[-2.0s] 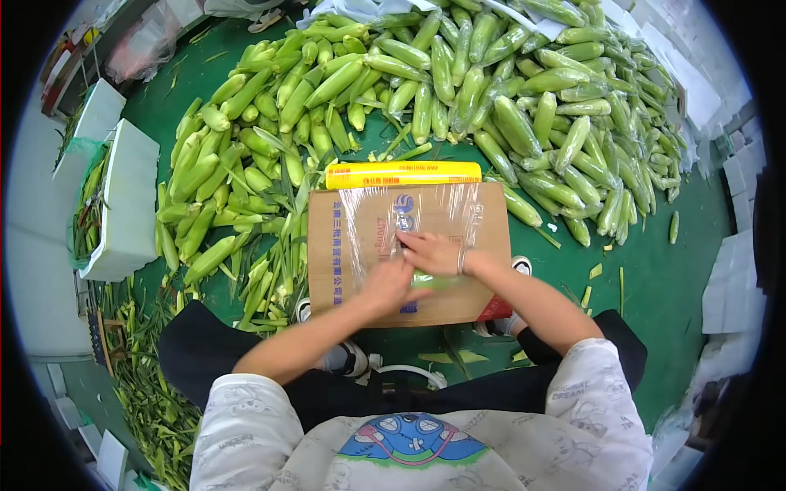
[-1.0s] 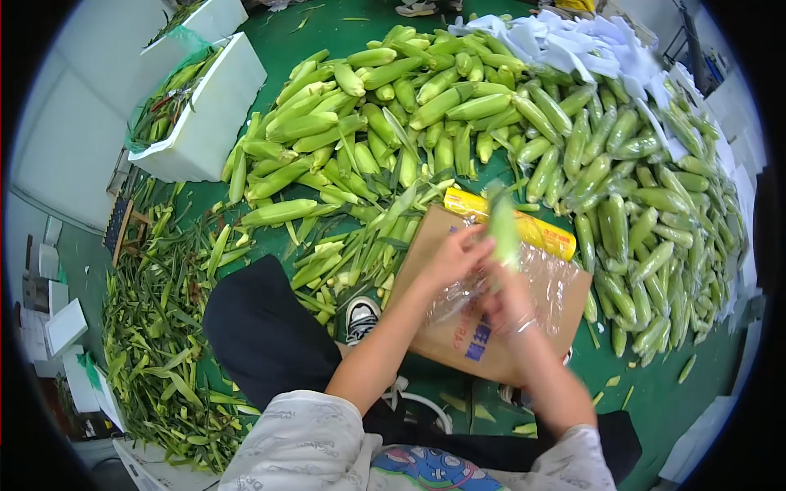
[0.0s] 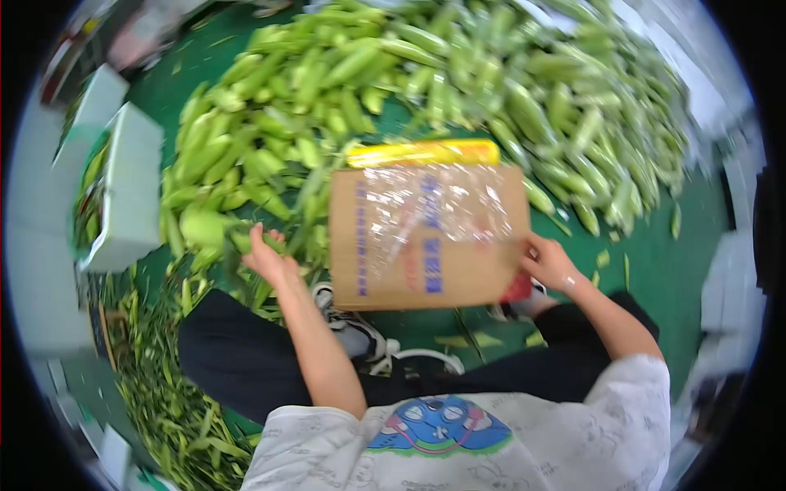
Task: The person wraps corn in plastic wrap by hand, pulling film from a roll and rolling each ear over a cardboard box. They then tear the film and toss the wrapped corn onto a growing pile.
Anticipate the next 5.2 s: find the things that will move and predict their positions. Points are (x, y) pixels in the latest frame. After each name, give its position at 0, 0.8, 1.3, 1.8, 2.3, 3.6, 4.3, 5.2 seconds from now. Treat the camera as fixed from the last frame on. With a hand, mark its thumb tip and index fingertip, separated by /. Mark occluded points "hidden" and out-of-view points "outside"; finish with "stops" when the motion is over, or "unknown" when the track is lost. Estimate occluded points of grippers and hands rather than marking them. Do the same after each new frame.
green ear of corn: hidden (469, 144) (469, 144) (469, 144) (469, 144) (469, 144) (469, 144) (607, 183)
green ear of corn: (221, 231) (445, 212) (459, 215) (466, 227) (447, 214) (452, 412) (458, 182) (550, 141)
left hand: (260, 223)/(256, 227) (410, 235)/(431, 197) (435, 251)/(435, 206) (437, 247)/(453, 214) (385, 258)/(373, 255) (444, 406)/(427, 415) (474, 160)/(472, 164) (558, 122)/(550, 133)
right hand: (524, 259)/(526, 249) (475, 190)/(475, 187) (629, 208)/(634, 205) (532, 224)/(528, 221) (457, 231)/(461, 199) (429, 265)/(423, 227) (488, 195)/(482, 197) (613, 193)/(606, 201)

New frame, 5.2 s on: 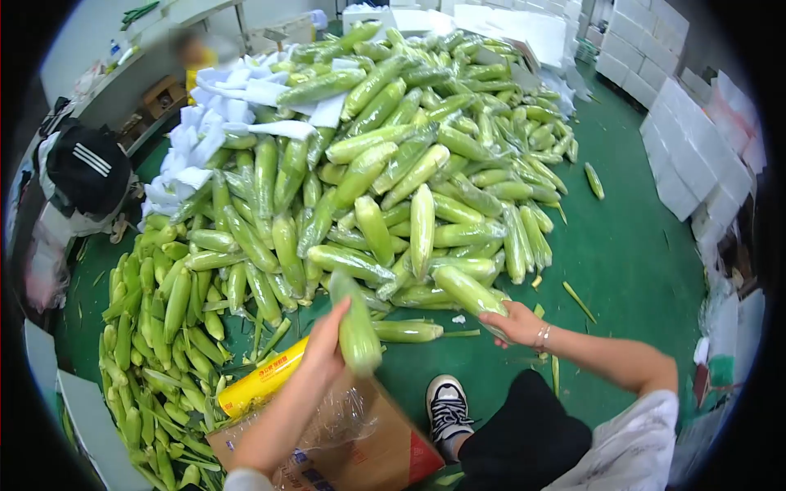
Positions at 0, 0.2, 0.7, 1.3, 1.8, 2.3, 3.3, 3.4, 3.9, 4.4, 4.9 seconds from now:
brown cardboard box: (338, 442) (338, 442) (338, 442) (330, 435) (324, 448) (292, 477) (280, 486) stops
yellow plastic wrap roll: (273, 374) (273, 374) (273, 374) (273, 374) (279, 373) (283, 394) (255, 410) stops
green ear of corn: (470, 295) (436, 150) hidden hidden hidden hidden hidden hidden hidden hidden hidden
green ear of corn: (354, 324) (346, 134) hidden hidden hidden hidden hidden hidden hidden hidden hidden
green ear of corn: (189, 486) (189, 486) (189, 486) (189, 486) (189, 486) (189, 486) outside outside outside (251, 486) outside
left hand: (346, 299)/(355, 305) (325, 102)/(339, 111) (159, 391)/(164, 388) outside (238, 475)/(240, 459) (197, 478)/(205, 480) outside outside outside/(249, 484) outside outside
right hand: (478, 317)/(480, 319) (442, 155)/(434, 178) (467, 375)/(464, 353) (337, 342)/(353, 334) (327, 337)/(327, 337) (333, 381)/(342, 384) outside outside outside outside/(259, 484) outside

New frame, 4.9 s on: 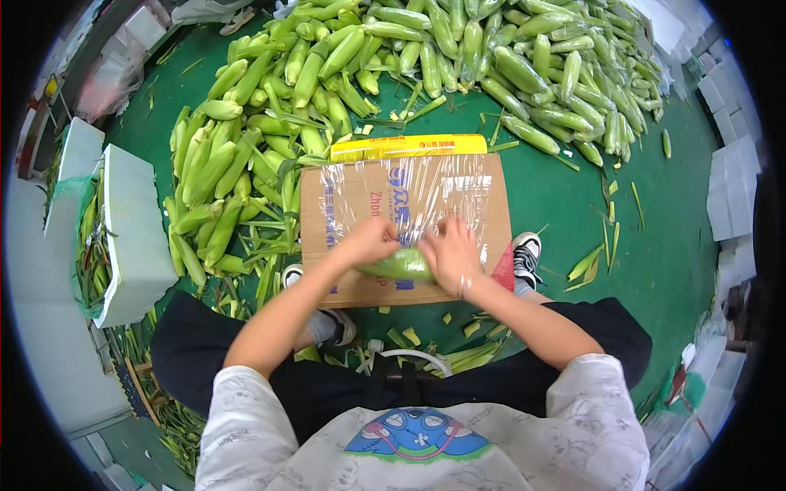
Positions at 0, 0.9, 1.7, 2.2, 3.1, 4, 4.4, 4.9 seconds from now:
green ear of corn: (399, 264) (385, 328) (477, 69) (482, 107) stops
green ear of corn: hidden hidden (204, 220) (393, 145) (407, 177) (403, 260) (424, 219) (436, 401)
left hand: (397, 249)/(393, 237) (372, 326)/(374, 350) (188, 215)/(186, 241) (356, 165)/(354, 129) (396, 191)/(402, 155) (393, 227)/(391, 233) (415, 230)/(408, 197) (428, 393)/(405, 407)
right hand: (426, 248)/(431, 231) (402, 279)/(397, 277) (466, 64)/(474, 72) (468, 233)/(472, 211) (498, 261)/(494, 254) (407, 293)/(409, 249) (407, 171)/(411, 172) (402, 248)/(399, 209)

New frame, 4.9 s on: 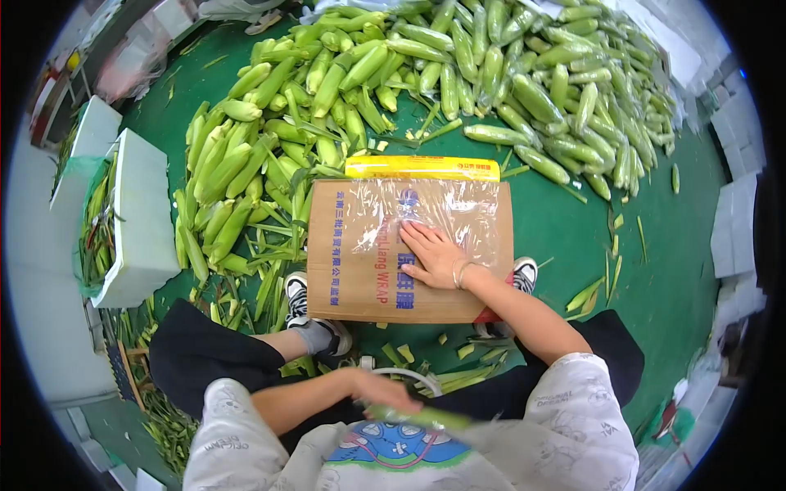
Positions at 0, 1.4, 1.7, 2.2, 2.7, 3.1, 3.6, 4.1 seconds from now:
green ear of corn: (424, 419) (500, 120) stops
green ear of corn: hidden (365, 170) (423, 218) (418, 209) (436, 205) (417, 290) (436, 236) (407, 370)
left hand: (417, 410)/(393, 422) (358, 185)/(356, 156) (433, 229)/(452, 208) (353, 242)/(342, 231) (365, 241)/(351, 245) (419, 264)/(411, 263) (425, 241)/(422, 200) (391, 373)/(378, 383)
right hand: (406, 268)/(406, 229) (480, 256)/(476, 241) (496, 239)/(497, 226) (439, 224)/(446, 203) (455, 224)/(461, 208) (423, 315)/(432, 278) (420, 200)/(412, 196) (408, 278)/(402, 253)

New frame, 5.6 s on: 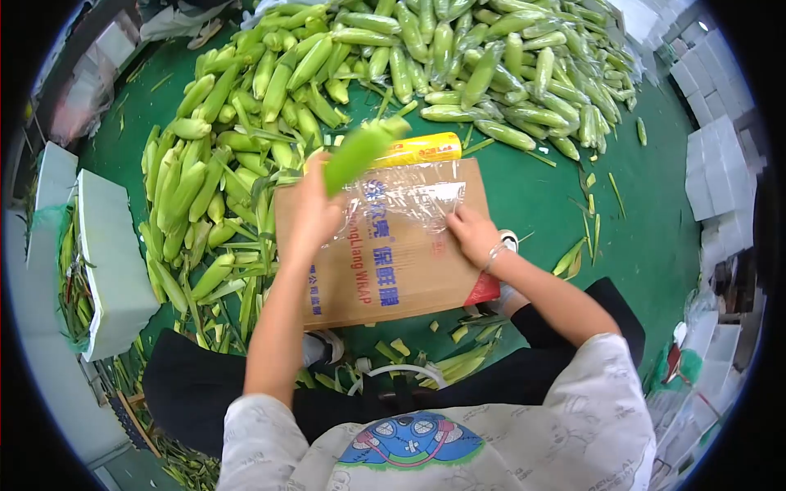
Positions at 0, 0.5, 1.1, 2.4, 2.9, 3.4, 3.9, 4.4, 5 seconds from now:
green ear of corn: (357, 155) (386, 211) (393, 278) (338, 285) (344, 96) (407, 123) stops
green ear of corn: hidden hidden hidden hidden hidden (191, 188) (401, 213) (387, 237) (402, 213)
left hand: (341, 198)/(329, 163) (379, 224)/(380, 186) (387, 250)/(383, 254) (281, 292)/(278, 280) (202, 264)/(193, 258) (204, 204)/(181, 197) (400, 230)/(411, 193) (332, 227)/(331, 242) (396, 232)/(387, 196)
right hand: (453, 235)/(454, 221) (416, 208)/(415, 195) (399, 300)/(404, 270) (367, 231)/(354, 243) (337, 112)/(364, 125) (455, 242)/(458, 217) (435, 207)/(436, 197) (411, 261)/(414, 223) (386, 186)/(385, 177)

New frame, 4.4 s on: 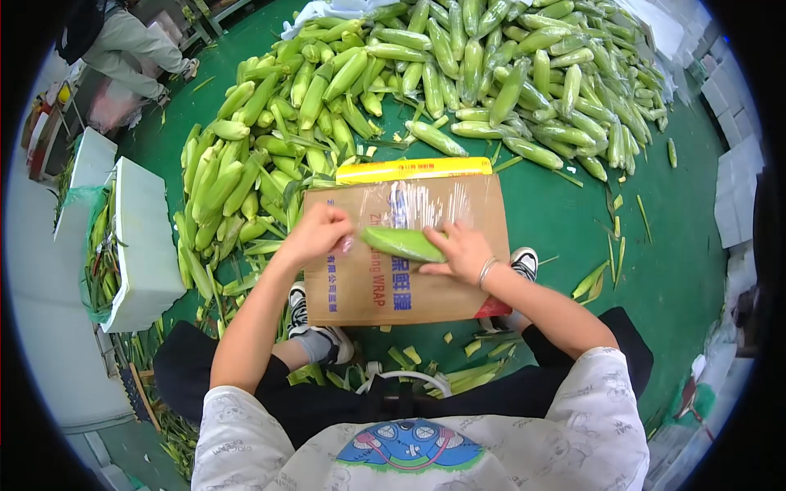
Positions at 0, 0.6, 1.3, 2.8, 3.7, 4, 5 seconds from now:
green ear of corn: (405, 244) (421, 224) (382, 325) (456, 97) stops
green ear of corn: hidden hidden hidden (426, 201) (402, 216) (395, 220) (431, 265)
left hand: (350, 228)/(349, 242) (413, 240)/(406, 205) (380, 331)/(375, 340) (402, 218)/(407, 183) (354, 237)/(344, 232) (304, 245)/(300, 249) (426, 279)/(409, 245)
right hand: (424, 267)/(429, 232) (407, 196)/(408, 188) (401, 287)/(403, 284) (487, 249)/(483, 242) (418, 227)/(428, 203) (411, 237)/(418, 204) (399, 237)/(397, 214)

